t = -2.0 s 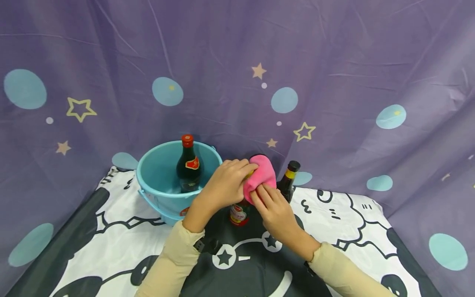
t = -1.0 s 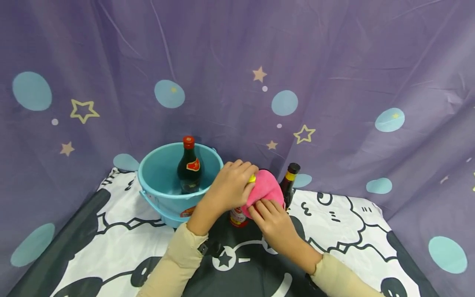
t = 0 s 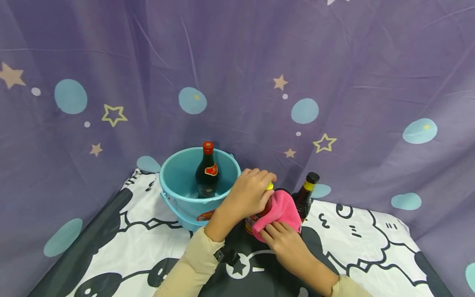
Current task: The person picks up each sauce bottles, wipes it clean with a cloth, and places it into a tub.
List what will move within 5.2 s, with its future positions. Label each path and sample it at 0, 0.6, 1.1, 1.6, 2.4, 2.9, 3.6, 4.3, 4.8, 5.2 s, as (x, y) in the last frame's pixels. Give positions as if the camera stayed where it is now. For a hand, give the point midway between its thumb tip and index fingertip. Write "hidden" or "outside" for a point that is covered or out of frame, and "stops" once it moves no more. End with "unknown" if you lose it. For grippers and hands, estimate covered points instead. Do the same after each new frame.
pink cleaning cloth: (279, 212) (277, 217) (277, 223) (274, 223) (280, 190) (276, 191) (283, 192) (283, 200) (281, 216) (278, 226)
right hand: (258, 232) (259, 238) (259, 245) (275, 231) (280, 195) (272, 200) (269, 210) (269, 219) (264, 232) (264, 247)

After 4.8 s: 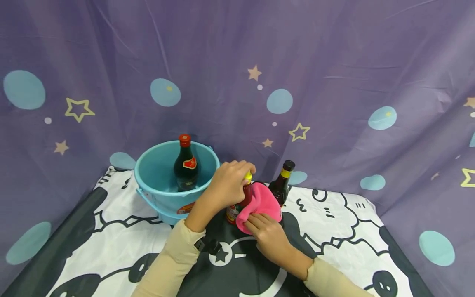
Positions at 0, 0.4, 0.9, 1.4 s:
yellow-capped red sauce bottle: (240, 204) (241, 202) (243, 200) (250, 187)
pink cleaning cloth: (260, 205) (258, 215) (263, 220) (268, 224)
left hand: (243, 179) (244, 178) (243, 180) (245, 164)
right hand: (244, 221) (245, 236) (260, 235) (266, 238)

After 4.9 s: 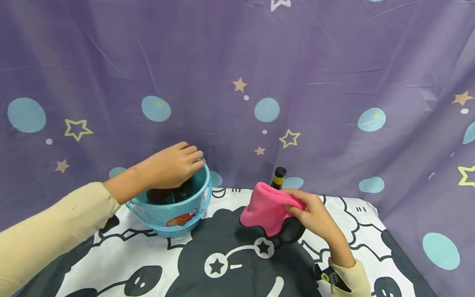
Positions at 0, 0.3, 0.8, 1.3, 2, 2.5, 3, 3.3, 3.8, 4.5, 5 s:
black-capped dark sauce bottle: (277, 181) (277, 181) (271, 198) (268, 197) (262, 199) (233, 207) (227, 209) (226, 207) (227, 205) (226, 204) (222, 202)
pink cleaning cloth: (270, 209) (297, 205) (314, 205) (316, 206) (305, 197) (293, 176) (266, 179) (252, 181) (250, 175) (249, 186) (248, 196)
left hand: (193, 167) (248, 174) (280, 170) (281, 173) (271, 176) (252, 178) (246, 183) (240, 185) (235, 187) (237, 179) (236, 178)
right hand: (276, 200) (302, 195) (319, 196) (320, 196) (312, 189) (302, 171) (271, 176) (251, 186) (245, 192) (246, 200) (243, 209)

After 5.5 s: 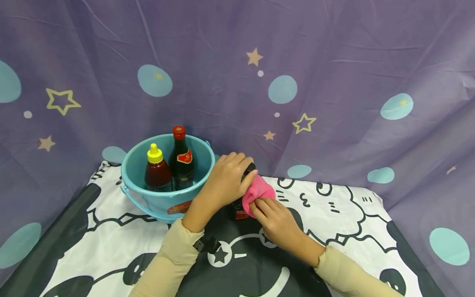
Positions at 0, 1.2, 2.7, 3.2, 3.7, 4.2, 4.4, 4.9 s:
pink cleaning cloth: (258, 191) (263, 201) (262, 203) (265, 199) (272, 165) (254, 165) (255, 164) (258, 166)
right hand: (251, 207) (247, 222) (256, 224) (273, 193) (277, 163) (247, 178) (250, 177) (253, 180)

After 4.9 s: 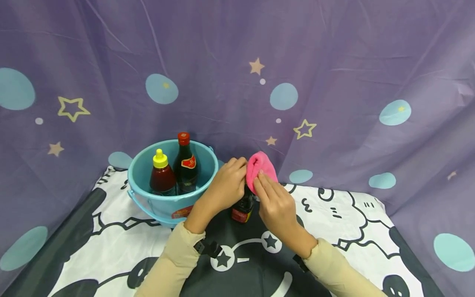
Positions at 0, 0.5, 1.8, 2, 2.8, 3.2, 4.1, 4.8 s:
pink cleaning cloth: (260, 170) (260, 170) (260, 191) (261, 192) (263, 196) (263, 198) (266, 208) (266, 210)
right hand: (255, 184) (255, 185) (253, 205) (253, 207) (252, 209) (252, 211) (254, 226) (256, 231)

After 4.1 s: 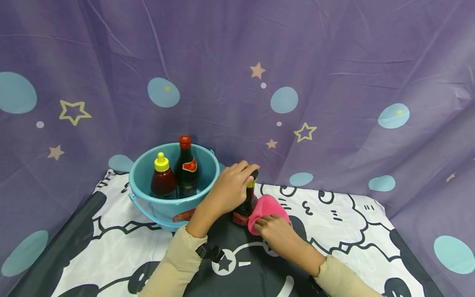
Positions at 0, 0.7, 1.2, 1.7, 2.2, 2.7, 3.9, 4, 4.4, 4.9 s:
pink cleaning cloth: (267, 211) (267, 212) (267, 213) (265, 210) (279, 199) (268, 176) (258, 187) (257, 189) (257, 194) (259, 196)
right hand: (255, 229) (257, 234) (257, 235) (261, 220) (281, 191) (270, 172) (251, 198) (250, 200) (250, 205) (251, 208)

